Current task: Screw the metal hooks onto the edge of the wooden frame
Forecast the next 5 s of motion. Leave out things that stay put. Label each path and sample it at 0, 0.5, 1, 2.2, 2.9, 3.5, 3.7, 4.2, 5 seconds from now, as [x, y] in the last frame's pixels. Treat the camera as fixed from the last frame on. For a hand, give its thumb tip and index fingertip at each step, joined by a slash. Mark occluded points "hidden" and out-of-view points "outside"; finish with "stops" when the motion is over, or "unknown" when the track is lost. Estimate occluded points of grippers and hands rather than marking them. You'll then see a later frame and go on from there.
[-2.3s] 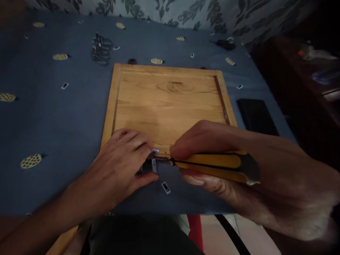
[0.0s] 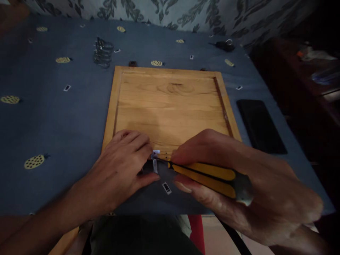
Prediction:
yellow and black screwdriver: [201, 176] [204, 176] [243, 154] [234, 156] [209, 160] [201, 160] [201, 162] [200, 162] [194, 162]
right hand: [173, 183]/[168, 170] [171, 182]/[169, 172] [201, 151]/[197, 153] [198, 156]/[206, 158] [173, 161]/[177, 156] [167, 161]/[175, 158] [165, 165]/[172, 162] [169, 174]/[169, 158] [161, 169]/[168, 161]

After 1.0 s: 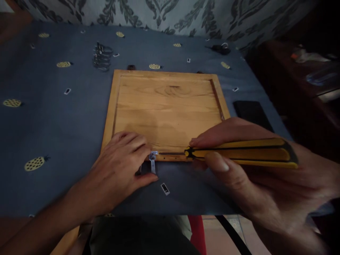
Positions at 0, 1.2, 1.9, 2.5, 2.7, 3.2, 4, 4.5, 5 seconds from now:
yellow and black screwdriver: [231, 153] [223, 155] [202, 159] [193, 160] [193, 161] [191, 161] [186, 161] [185, 164] [237, 159]
right hand: [195, 151]/[190, 153] [192, 156]/[198, 157] [168, 161]/[171, 156] [162, 161]/[170, 158] [160, 165]/[166, 161] [163, 173]/[163, 158] [156, 168]/[162, 161] [155, 171]/[160, 165] [186, 162]/[194, 150]

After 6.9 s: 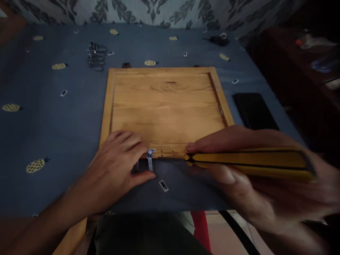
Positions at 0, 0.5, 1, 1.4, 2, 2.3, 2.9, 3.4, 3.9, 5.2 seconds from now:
yellow and black screwdriver: hidden [210, 161] [199, 157] [210, 147] [187, 152] [187, 155] [192, 149] [188, 152] [193, 153] [195, 156]
left hand: [155, 170]/[148, 157] [158, 170]/[150, 155] [156, 168]/[149, 158] [153, 172]/[149, 155] [153, 171]/[147, 154] [154, 173]/[146, 154] outside [154, 196]/[150, 166] [152, 172]/[144, 153] [153, 170]/[145, 153]

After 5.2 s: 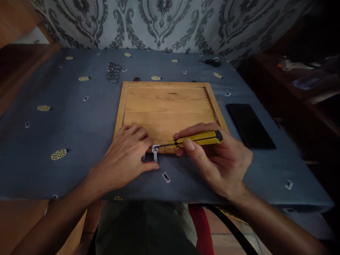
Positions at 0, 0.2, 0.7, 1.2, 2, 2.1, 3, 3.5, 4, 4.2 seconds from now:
yellow and black screwdriver: [191, 140] [181, 134] [175, 132] [176, 132] [175, 133] [175, 133] [174, 132] [191, 129] [183, 132] [182, 132]
right hand: [179, 139]/[178, 138] [165, 138]/[170, 136] [172, 133]/[162, 121] [162, 131]/[172, 133] [164, 141]/[171, 127] [163, 140]/[171, 128] [160, 138]/[173, 135] [180, 130]/[184, 126] [172, 129]/[179, 128] [173, 131]/[180, 130]

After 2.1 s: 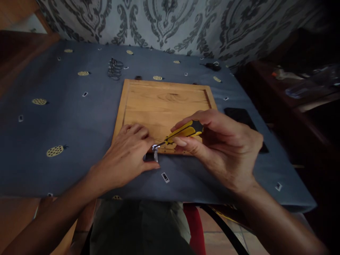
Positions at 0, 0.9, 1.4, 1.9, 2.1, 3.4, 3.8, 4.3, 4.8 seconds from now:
yellow and black screwdriver: [180, 134] [179, 133] [197, 131] [188, 133] [188, 133] [200, 127] [200, 126] [202, 128] [203, 128]
right hand: [168, 141]/[176, 128] [164, 138]/[177, 135] [185, 131]/[191, 127] [177, 129]/[184, 129] [178, 132]/[186, 131] [198, 119]/[201, 115] [202, 120]/[204, 117] [203, 122]/[206, 119] [204, 122]/[206, 118]

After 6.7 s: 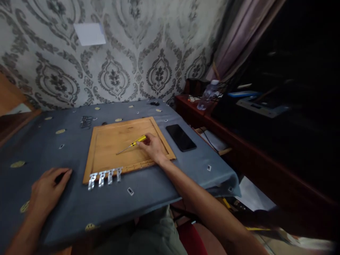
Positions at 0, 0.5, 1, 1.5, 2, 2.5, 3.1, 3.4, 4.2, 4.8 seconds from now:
yellow and black screwdriver: hidden [135, 145] [137, 146] [131, 148] [130, 141] [130, 141] [130, 141] [130, 138] [130, 133] [130, 133]
silver metal hook: [84, 126] [84, 126] [84, 126] [84, 126] [84, 126] [85, 126] [84, 125] [82, 121] [115, 145] [127, 165]

